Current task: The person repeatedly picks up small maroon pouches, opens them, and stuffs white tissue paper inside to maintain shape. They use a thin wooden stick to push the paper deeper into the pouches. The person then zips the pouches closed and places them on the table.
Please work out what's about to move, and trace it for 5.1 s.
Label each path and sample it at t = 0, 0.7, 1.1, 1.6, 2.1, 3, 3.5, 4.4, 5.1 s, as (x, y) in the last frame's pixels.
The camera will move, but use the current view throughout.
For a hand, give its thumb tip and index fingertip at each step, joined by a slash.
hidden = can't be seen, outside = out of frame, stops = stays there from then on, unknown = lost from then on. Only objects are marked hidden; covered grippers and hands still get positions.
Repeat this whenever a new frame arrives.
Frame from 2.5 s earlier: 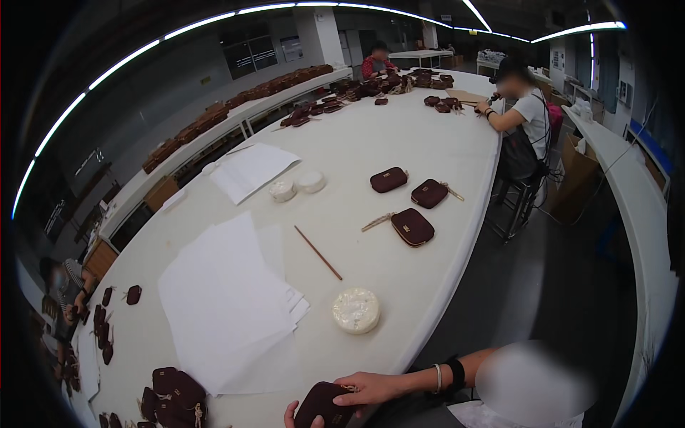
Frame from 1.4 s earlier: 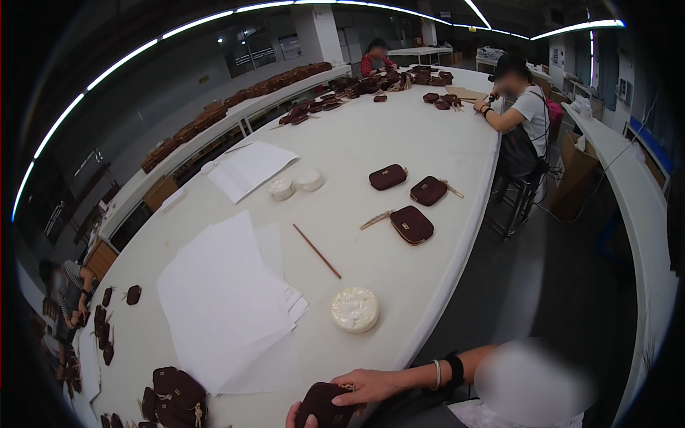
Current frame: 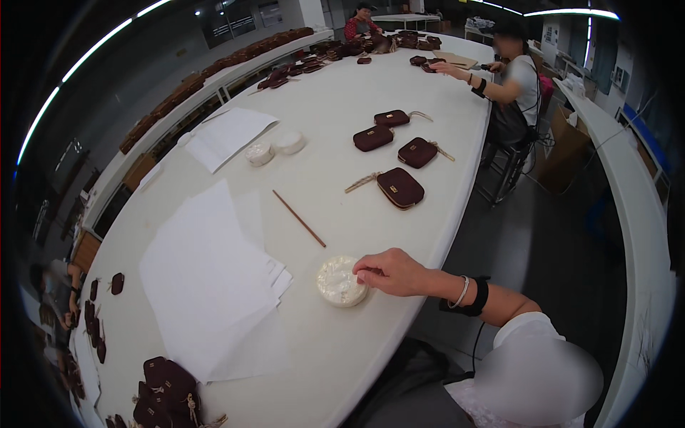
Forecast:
maroon zip pouch: (400, 188) (396, 184) (396, 182) (274, 412) (268, 400) (265, 381) (275, 395) (281, 388) (288, 375)
left hand: (157, 427)/(147, 422) outside outside/(225, 424) (293, 394)/(269, 377) (293, 399)/(262, 378) (271, 387)/(251, 368) (267, 379)/(259, 372) (279, 389)/(261, 378) outside
right hand: (362, 276)/(358, 272) (397, 204)/(400, 188) (408, 187)/(409, 184) (313, 397)/(287, 391) (298, 381)/(270, 374) (281, 352)/(287, 352) (283, 380)/(296, 374) (291, 362)/(297, 363) (305, 357)/(292, 351)

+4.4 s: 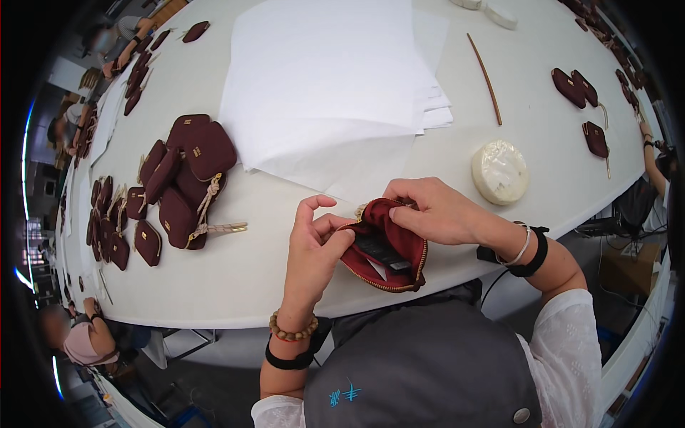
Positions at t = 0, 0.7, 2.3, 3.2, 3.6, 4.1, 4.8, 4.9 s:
maroon zip pouch: (385, 245) (402, 231) (439, 175) (421, 194) (415, 195) (412, 199) (448, 169) (447, 170)
maroon zip pouch: (210, 152) (210, 152) (227, 136) (267, 126) (264, 132) (260, 134) (187, 172) (187, 174)
left hand: (350, 231)/(334, 203) outside (223, 143)/(202, 152) (263, 129)/(255, 119) (254, 126)/(243, 107) (254, 127)/(243, 108) (204, 169)/(179, 144) (206, 174)/(183, 149)
right hand: (396, 212)/(392, 214) (410, 215)/(395, 196) (458, 160)/(447, 147) (444, 182)/(430, 166) (433, 181)/(422, 165) (430, 185)/(420, 170) (468, 155)/(458, 150) (467, 155)/(457, 150)

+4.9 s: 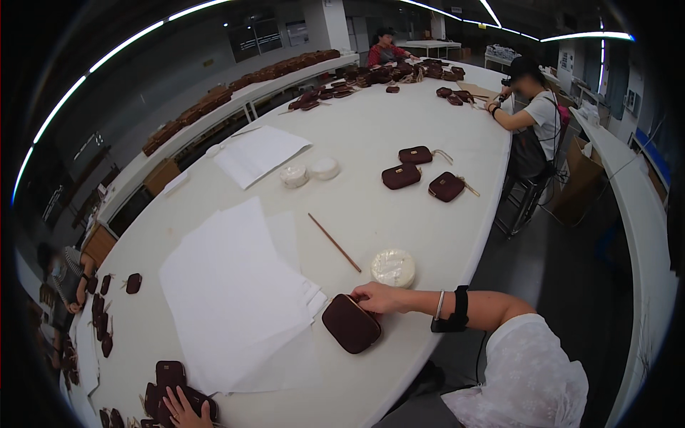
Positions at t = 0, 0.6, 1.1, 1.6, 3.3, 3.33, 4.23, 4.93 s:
maroon zip pouch: (351, 324) (353, 324) (326, 384) (335, 394) (346, 396) (345, 394) (340, 404) (350, 415)
white tissue paper sheet: (233, 297) (233, 297) (233, 297) (233, 297) (233, 297) (233, 297) (236, 317) (245, 320)
left hand: (200, 401)/(175, 387) (196, 405)/(167, 390) (336, 389)/(296, 364) (323, 397)/(308, 371) (348, 422)/(346, 416) (348, 422)/(347, 416) (349, 421)/(339, 415) (354, 420)/(346, 416)
right hand: (355, 307)/(351, 306) (356, 308)/(353, 308) (325, 377)/(321, 366) (344, 378)/(337, 372) (346, 380)/(347, 372) (345, 378)/(346, 370) (317, 374)/(298, 359) (336, 346)/(336, 330)

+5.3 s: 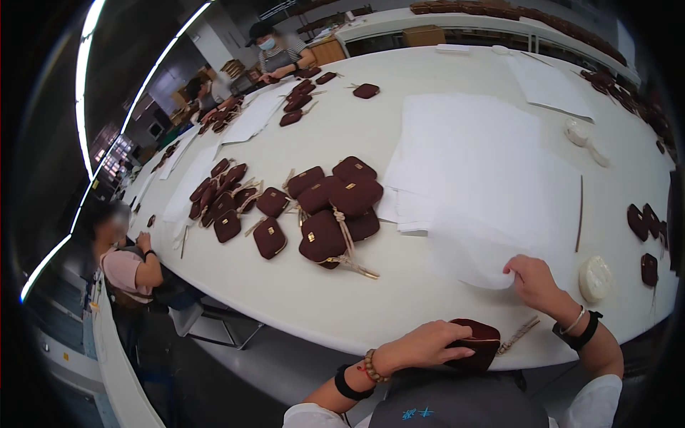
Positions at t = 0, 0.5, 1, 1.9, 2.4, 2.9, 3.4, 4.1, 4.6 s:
maroon zip pouch: (472, 345) (471, 347) (470, 339) (474, 330) (474, 328) (471, 340) (475, 346) (474, 345) (480, 362)
white tissue paper sheet: (498, 198) (491, 248) (491, 248) (491, 248) (491, 248) (503, 227) (511, 239) (516, 239) (482, 274)
left hand: (469, 353)/(464, 343) (453, 367)/(458, 356) (445, 364)/(458, 357) (471, 358)/(479, 344) (470, 358)/(475, 346) (456, 349)/(461, 343) (455, 348)/(465, 341) (455, 350)/(467, 342) (453, 364)/(467, 356)
right hand: (517, 273)/(509, 273) (494, 344)/(491, 322) (488, 324)/(488, 321) (497, 352)/(488, 356) (496, 349)/(488, 357) (486, 301)/(485, 283) (506, 322)/(520, 309) (519, 296)/(516, 285) (501, 338)/(494, 335)

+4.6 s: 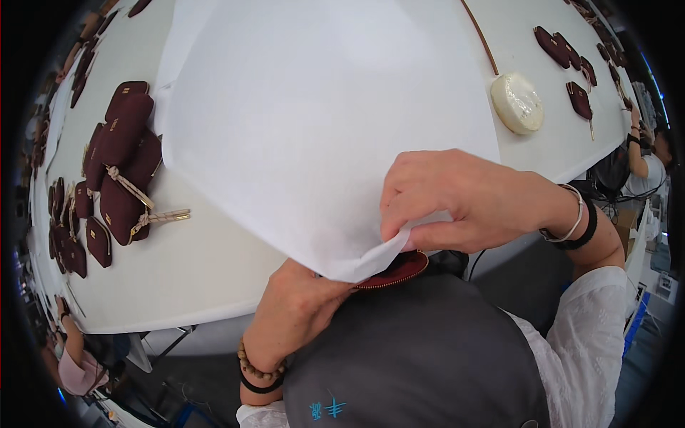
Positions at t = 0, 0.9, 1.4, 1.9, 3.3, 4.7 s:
maroon zip pouch: (392, 270) (362, 247) (387, 264) (384, 269) (329, 220) (304, 209)
white tissue paper sheet: (326, 134) (377, 106) (346, 114) (335, 132) (366, 59) (421, 140)
left hand: (351, 285)/(365, 269) (354, 271)/(360, 254) (365, 275)/(373, 260) (380, 286)/(388, 282) (309, 217)/(266, 175) (291, 213)/(273, 178)
right hand: (410, 239)/(395, 233) (421, 194)/(404, 193) (404, 249)/(349, 218) (390, 265)/(384, 275) (420, 153)/(339, 171) (356, 258)/(351, 256)

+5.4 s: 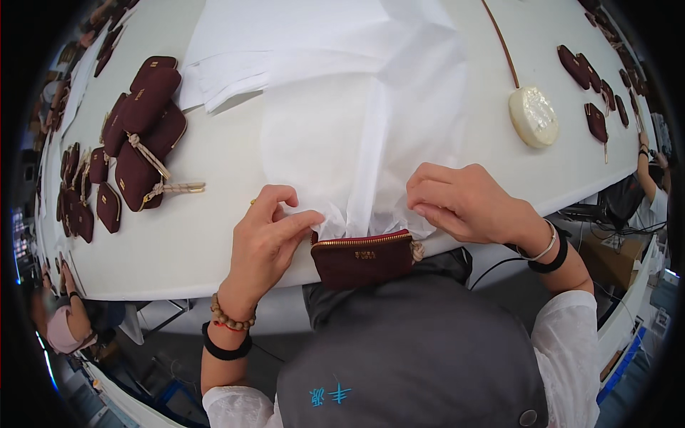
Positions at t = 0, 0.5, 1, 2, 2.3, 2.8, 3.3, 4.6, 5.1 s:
maroon zip pouch: (363, 260) (359, 277) (361, 266) (337, 247) (327, 223) (289, 216) (323, 207) (367, 178) (354, 229)
white tissue paper sheet: (366, 144) (315, 142) (348, 158) (374, 143) (390, 127) (342, 112) (407, 119) (420, 105) (392, 113)
left hand: (298, 229)/(311, 215) (316, 299)/(325, 281) (342, 261)/(334, 258) (336, 223)/(299, 171) (357, 239)/(302, 184) (288, 206)/(267, 175) (324, 201)/(271, 139) (367, 190)/(339, 110) (369, 235)/(330, 198)
right hand: (424, 216)/(415, 205) (424, 237)/(429, 224) (411, 265)/(397, 259) (386, 234)/(351, 234) (379, 226)/(331, 227) (382, 177)/(350, 145) (413, 211)/(362, 194) (395, 180)/(365, 189) (388, 232)/(348, 213)

